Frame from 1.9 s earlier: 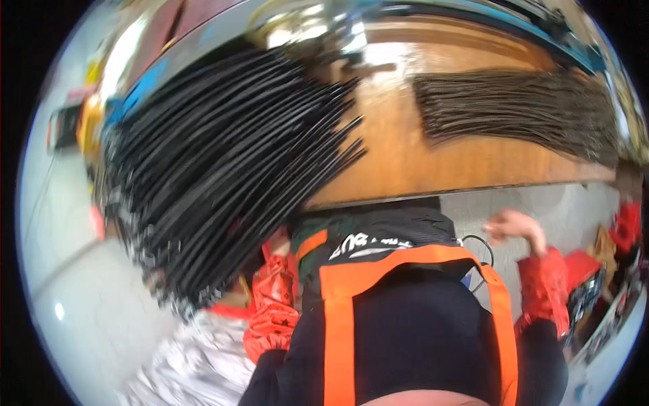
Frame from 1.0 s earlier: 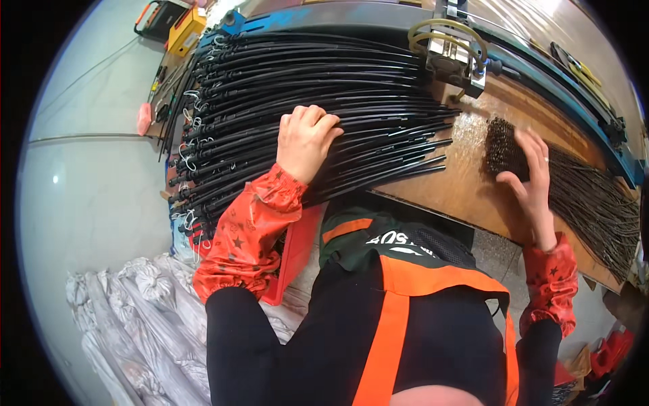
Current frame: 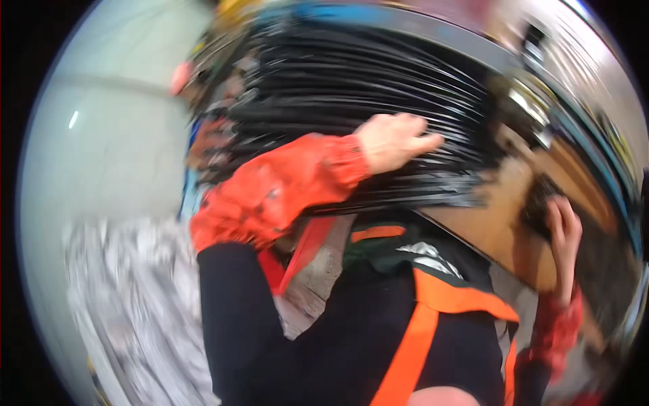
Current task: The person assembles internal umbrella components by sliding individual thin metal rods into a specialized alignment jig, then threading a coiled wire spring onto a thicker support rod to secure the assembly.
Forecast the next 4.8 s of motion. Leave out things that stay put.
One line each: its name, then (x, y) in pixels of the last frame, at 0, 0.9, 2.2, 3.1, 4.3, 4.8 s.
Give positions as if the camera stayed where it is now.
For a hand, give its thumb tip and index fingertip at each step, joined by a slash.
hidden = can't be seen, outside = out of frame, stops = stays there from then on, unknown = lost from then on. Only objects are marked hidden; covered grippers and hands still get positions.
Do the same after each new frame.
black umbrella shaft: hidden (470, 148) (581, 164) (581, 168) (511, 87) outside
long coiled wire spring: hidden (561, 255) (594, 272) (602, 252) (595, 254) (584, 93)
left hand: (417, 147)/(433, 141) (511, 190)/(523, 186) (582, 185)/(599, 194) (581, 186)/(592, 193) (527, 109)/(550, 120) outside
right hand: (549, 205)/(546, 205) (538, 223)/(547, 210) (602, 252)/(607, 248) (614, 259)/(616, 259) (575, 191)/(589, 176) (555, 122)/(551, 118)

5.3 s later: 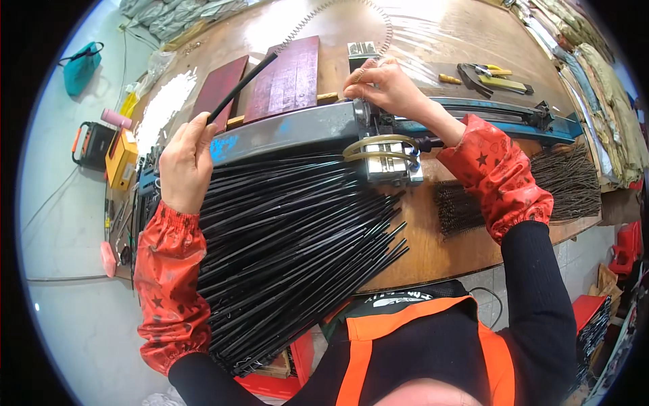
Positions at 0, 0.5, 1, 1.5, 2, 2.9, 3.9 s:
black umbrella shaft: (193, 139) (222, 136) (274, 117) (284, 115) (279, 121) (236, 101) hidden
left hand: (208, 128)/(206, 112) (254, 122)/(257, 112) (337, 110)/(328, 106) (342, 109)/(337, 101) (339, 107)/(328, 108) (277, 116)/(282, 110) (392, 212)/(392, 204)
right hand: (345, 94)/(346, 88) (483, 97)/(482, 96) (507, 104)/(509, 103) (506, 104)/(504, 97) (451, 146)/(449, 134) (455, 196)/(460, 188) (444, 205)/(440, 191)

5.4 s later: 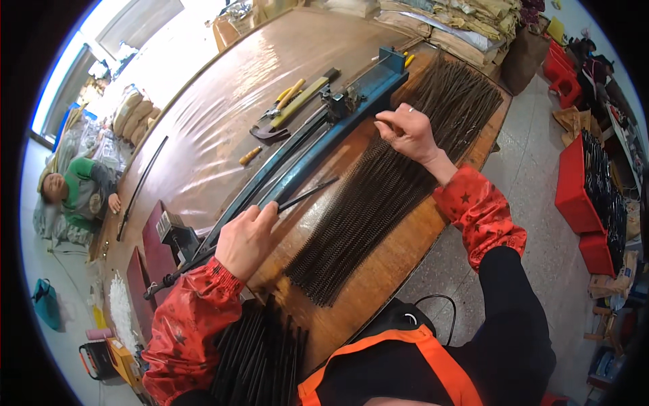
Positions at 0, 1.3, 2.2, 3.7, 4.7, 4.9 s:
black umbrella shaft: (238, 233) (243, 259) (258, 253) (194, 320) (143, 352) (144, 350)
long coiled wire spring: (375, 137) (389, 192) (415, 178) (303, 250) (125, 223) (133, 268)
left hand: (271, 225)/(273, 211) (283, 252)/(286, 238) (283, 258)/(296, 240) (205, 310)/(207, 292) (144, 342)/(136, 334) (146, 339)/(138, 331)
right hand: (379, 125)/(381, 118) (375, 173)/(365, 167) (406, 86)/(406, 80) (262, 262)/(247, 253) (178, 268)/(179, 261) (187, 264)/(189, 258)

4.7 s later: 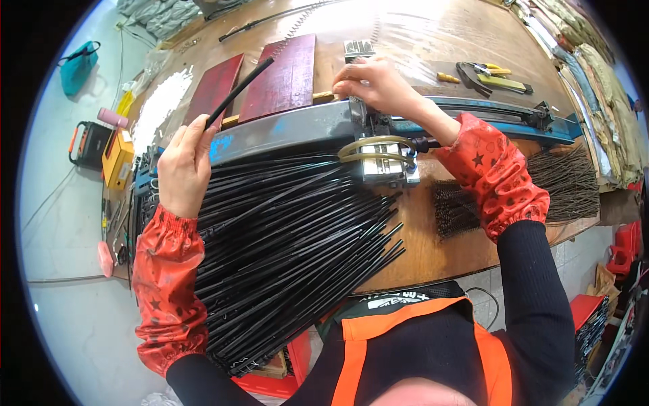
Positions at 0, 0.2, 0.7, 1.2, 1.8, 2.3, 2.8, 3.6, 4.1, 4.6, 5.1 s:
black umbrella shaft: (193, 142) (192, 142) (271, 113) (268, 118) (289, 115) (290, 114) (237, 97) hidden hidden hidden hidden
long coiled wire spring: (322, 6) (288, 47) hidden hidden hidden hidden hidden hidden hidden hidden hidden
black umbrella shaft: hidden hidden hidden hidden hidden hidden hidden (279, 229) (299, 234) (330, 218) (338, 224)
long coiled wire spring: hidden hidden hidden hidden hidden hidden hidden hidden (489, 204) (504, 196) (502, 209)
left hand: (208, 130)/(206, 114) (210, 130)/(209, 114) (330, 105)/(332, 97) (342, 107)/(333, 103) (340, 105)/(329, 107) (335, 101)/(327, 100) (260, 106)/(267, 95) (292, 221)/(312, 200) (288, 244)/(302, 226) (369, 213)/(380, 194) (373, 225)/(384, 209)
right hand: (335, 93)/(337, 89) (337, 99)/(340, 96) (507, 103)/(506, 102) (502, 104)/(504, 102) (462, 142)/(460, 130) (432, 145)/(430, 137) (462, 181)/(465, 180) (424, 206)/(418, 194) (416, 197)/(411, 188) (436, 190)/(432, 183) (436, 216)/(442, 205)

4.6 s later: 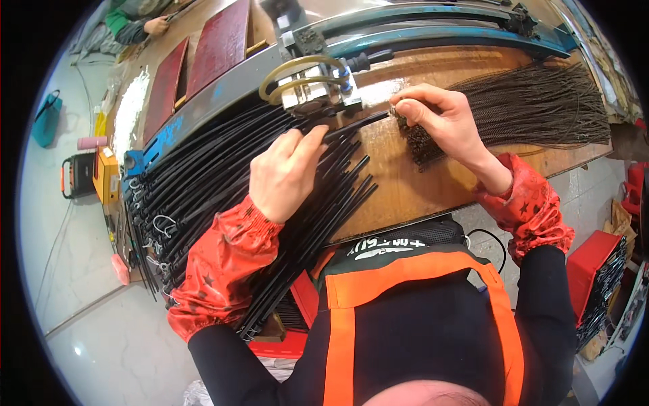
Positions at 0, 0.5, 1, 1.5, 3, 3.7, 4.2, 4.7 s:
black umbrella shaft: (276, 167) (282, 173) (283, 86) (313, 47) (122, 96) (140, 139) (203, 89) (212, 84)
long coiled wire spring: (487, 107) (489, 124) (493, 101) (498, 79) outside (203, 28) hidden hidden
left hand: (322, 153)/(326, 129) (326, 165)/(334, 145) (315, 94)/(343, 68) (344, 54)/(377, 28) (139, 76)/(135, 54) (154, 123)/(151, 106) (266, 54)/(260, 49) (270, 51)/(265, 51)
right hand: (393, 110)/(388, 104) (404, 142)/(408, 127) (441, 103)/(446, 67) (474, 57)/(481, 31) (293, 18)/(289, 17) (344, 13)/(349, 10) (480, 11)/(481, 10) (478, 10)/(478, 6)

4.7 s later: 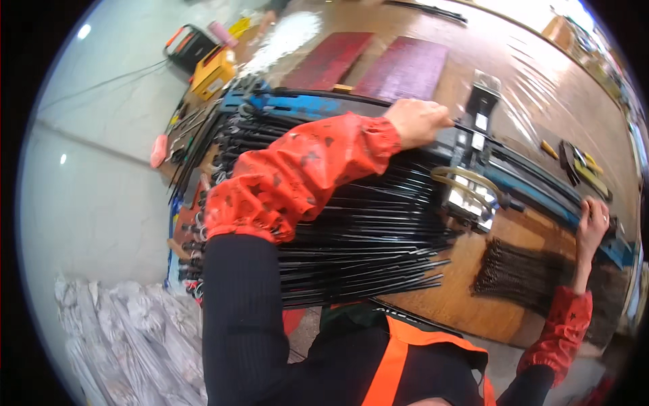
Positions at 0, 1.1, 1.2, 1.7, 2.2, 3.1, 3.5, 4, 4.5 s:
black umbrella shaft: (385, 104) (396, 89) (380, 83) hidden hidden hidden hidden hidden hidden
black umbrella shaft: hidden hidden hidden hidden (400, 232) (534, 189) (543, 198) (534, 192) (516, 155)
long coiled wire spring: hidden hidden hidden hidden (538, 276) (586, 276) (591, 278) (586, 265) (567, 259)
left hand: (447, 124)/(441, 118) (425, 102)/(423, 99) (408, 90)/(410, 87) (385, 195)/(384, 188) (433, 244)/(441, 236) (538, 220)/(559, 218) (548, 218)/(556, 214) (542, 218)/(550, 213) (523, 169)/(536, 168)
right hand: (588, 201)/(589, 198) (494, 255)/(507, 243) (492, 262)/(506, 253) (496, 252)/(501, 248) (490, 262)/(489, 253) (569, 254)/(583, 239) (604, 268)/(606, 270) (594, 256)/(598, 254) (564, 268)/(569, 248)

